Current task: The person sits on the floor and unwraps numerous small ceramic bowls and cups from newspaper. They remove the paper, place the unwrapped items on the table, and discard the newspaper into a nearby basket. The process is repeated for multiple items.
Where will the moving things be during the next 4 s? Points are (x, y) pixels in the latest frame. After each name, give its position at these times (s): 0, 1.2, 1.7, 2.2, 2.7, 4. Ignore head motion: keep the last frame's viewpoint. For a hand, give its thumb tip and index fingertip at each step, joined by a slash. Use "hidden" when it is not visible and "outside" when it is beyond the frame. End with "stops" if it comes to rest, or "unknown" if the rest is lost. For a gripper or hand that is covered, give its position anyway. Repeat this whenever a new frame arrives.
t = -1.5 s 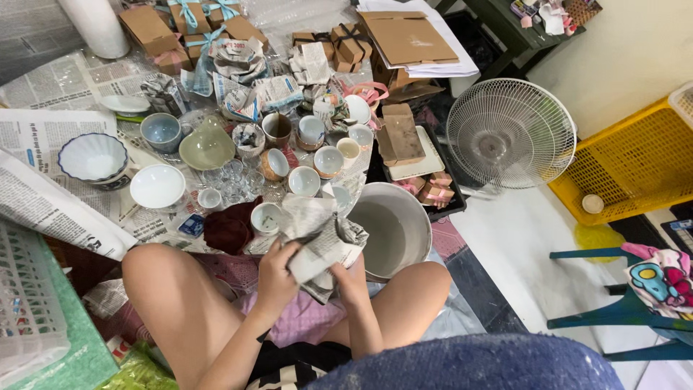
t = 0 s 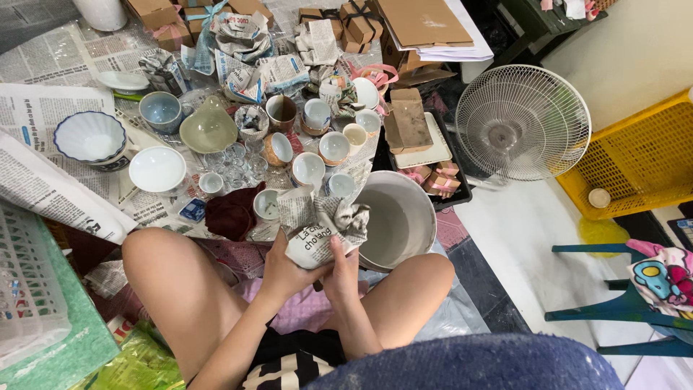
pink ceramic cup: hidden (284, 231) (269, 192) (199, 59) (204, 71) (207, 80)
newspaper sheet with bold headlines: (321, 227) (265, 202) (221, 198) (118, 170) (120, 168) (183, 173)
left hand: (333, 262)/(306, 223) (297, 249)/(274, 217) (239, 222)/(215, 199) (126, 203)/(113, 192) (132, 197)/(116, 185) (216, 202)/(180, 175)
right hand: (333, 238)/(338, 224) (309, 251)/(314, 224) (291, 202)/(295, 192) (217, 84)/(212, 73) (221, 83)/(222, 83) (201, 145)/(203, 142)

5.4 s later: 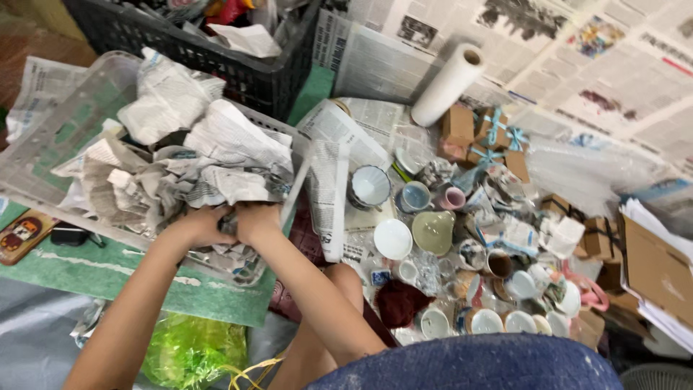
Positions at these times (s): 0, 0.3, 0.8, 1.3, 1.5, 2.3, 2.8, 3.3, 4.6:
newspaper sheet with bold headlines: (230, 206) (216, 214) (256, 210) stops
newspaper sheet with blue print: (471, 255) (471, 255) (471, 255) (469, 252) (480, 254) outside outside outside (458, 387)
left hand: (233, 244)/(231, 206) (227, 237)/(215, 204) (407, 291)/(417, 260) (437, 316)/(448, 282) (446, 312)/(452, 278) (463, 382)/(470, 389) (473, 382)/outside outside (451, 380)/(453, 350)
right hand: (237, 227)/(238, 204) (284, 219)/(278, 208) (475, 271)/(473, 258) (471, 272)/(468, 262) (483, 271)/(485, 262) outside outside outside outside

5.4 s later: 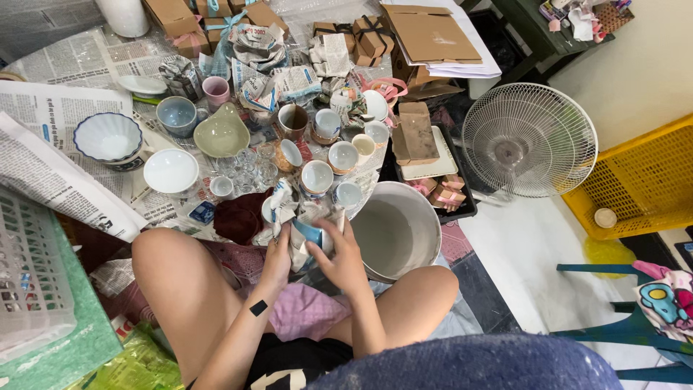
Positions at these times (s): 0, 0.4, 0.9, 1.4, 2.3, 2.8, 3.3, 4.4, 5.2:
dark blue ceramic cup: (311, 235) (313, 247) (347, 163) (262, 108) (262, 124) stops
newspaper sheet with blue print: (298, 220) (283, 216) (179, 211) (132, 234) (137, 234) (158, 229) (179, 203) outside outside
left hand: (284, 226)/(298, 224) (275, 224)/(284, 226) (153, 232)/(163, 229) (94, 257)/(95, 251) (101, 253)/(100, 245) (122, 251)/(124, 241) (159, 232)/(147, 228) (3, 301)/outside (198, 178)/(180, 141)
right hand: (310, 245)/(316, 224) (326, 248)/(330, 241) (341, 174)/(347, 166) (262, 130)/(263, 121) (290, 126)/(289, 124) (296, 169)/(300, 170) (268, 160)/(264, 150) (36, 264)/outside (275, 104)/(261, 91)

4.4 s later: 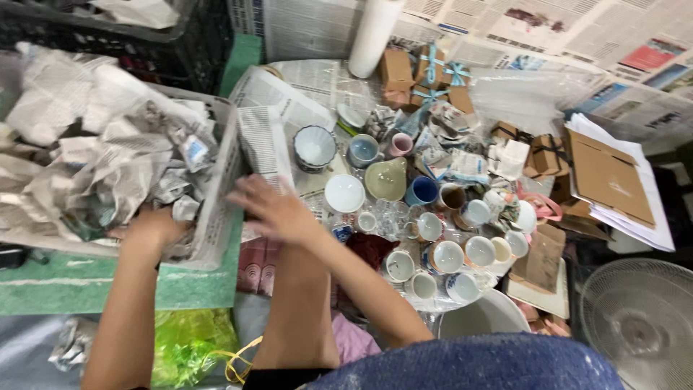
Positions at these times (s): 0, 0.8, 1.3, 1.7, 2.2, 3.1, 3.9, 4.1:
newspaper sheet with blue print: (130, 173) (201, 194) (201, 194) (201, 194) hidden hidden hidden hidden
newspaper sheet with red lettering: (433, 160) (433, 160) (444, 168) (438, 227) (440, 317) (412, 314) (429, 338) (419, 337)
left hand: (190, 223)/(168, 206) (379, 226)/(385, 193) (420, 210)/(422, 197) (428, 232)/(423, 216) (434, 317)/(437, 296) (399, 289)/(411, 288) (415, 325)/(420, 316) (405, 309)/(408, 306)
right hand: (249, 225)/(237, 195) (444, 187)/(439, 172) (452, 186)/(449, 176) (437, 259)/(436, 246) (443, 329)/(465, 318) (436, 343)/(428, 347) (440, 346)/(448, 334) (442, 346)/(435, 333)

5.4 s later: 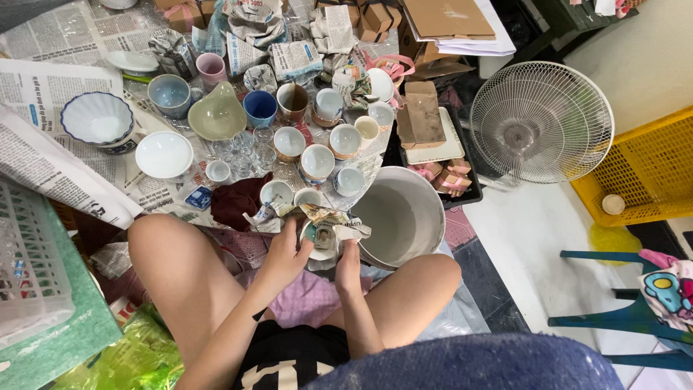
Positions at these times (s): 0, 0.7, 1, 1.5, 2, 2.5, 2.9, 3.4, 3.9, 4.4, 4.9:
white bowl with turquoise center: (317, 241) (208, 119) (215, 110) (213, 115) (218, 110) stops
newspaper sheet with red lettering: (321, 223) (371, 224) (378, 203) (376, 195) (357, 202) (312, 196) (258, 176) (252, 167) (256, 178) (258, 170) (346, 208)
newspaper sheet with colorful print: (352, 83) (352, 83) (352, 83) (352, 83) (352, 83) (352, 83) (352, 83) (360, 89) (362, 86) (363, 78) (322, 159)
left hand: (310, 238)/(300, 226) (192, 127)/(189, 113) (201, 110)/(194, 110) (201, 115)/(193, 110) (234, 112)/(219, 102) (307, 219)/(306, 194) (241, 216)/(248, 182) (238, 213)/(252, 200) (241, 221)/(255, 206) (243, 206)/(248, 194) (325, 196)/(320, 207)
right hand: (353, 240)/(340, 234) (382, 229)/(383, 225) (386, 222)/(388, 217) (387, 222)/(391, 218) (378, 219)/(383, 212) (333, 202)/(334, 180) (370, 102)/(383, 86) (374, 93)/(382, 92) (378, 85)/(386, 83) (381, 84)/(384, 81) (348, 166)/(351, 159)

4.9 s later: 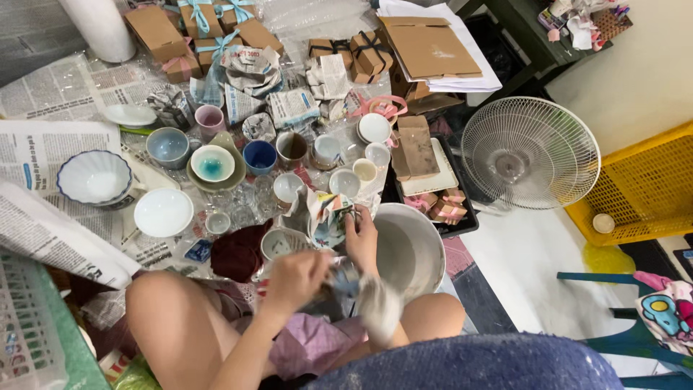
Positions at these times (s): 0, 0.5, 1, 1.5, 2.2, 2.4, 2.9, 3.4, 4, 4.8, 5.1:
newspaper sheet with red lettering: (357, 292) (323, 346) (323, 346) (323, 346) (338, 352) (346, 336) (301, 280) (301, 280) (233, 253) outside outside
light blue floral bowl: hidden (320, 272) (318, 278) (303, 267) (347, 240) (352, 223) (357, 135) (344, 132) (322, 134) stops
newspaper sheet with colorful print: (322, 214) (321, 248) (330, 249) (384, 317) (373, 303) (367, 280) (271, 219) (247, 220) (270, 252) outside outside
left hand: (328, 258)/(323, 267) (308, 269)/(298, 260) (308, 274)/(307, 259) (293, 275)/(298, 266) (358, 316)/(349, 288) (345, 296)/(344, 286) (277, 246)/(272, 249) (262, 245)/(262, 241) (240, 253)/(245, 241) outside outside
right hand: (348, 218)/(351, 210) (344, 250)/(347, 241) (366, 252)/(361, 242) (391, 263)/(389, 256) (350, 243)/(343, 245) (356, 224)/(354, 227) (372, 142)/(378, 136) (355, 141)/(365, 137) (285, 294)/(286, 255) outside outside

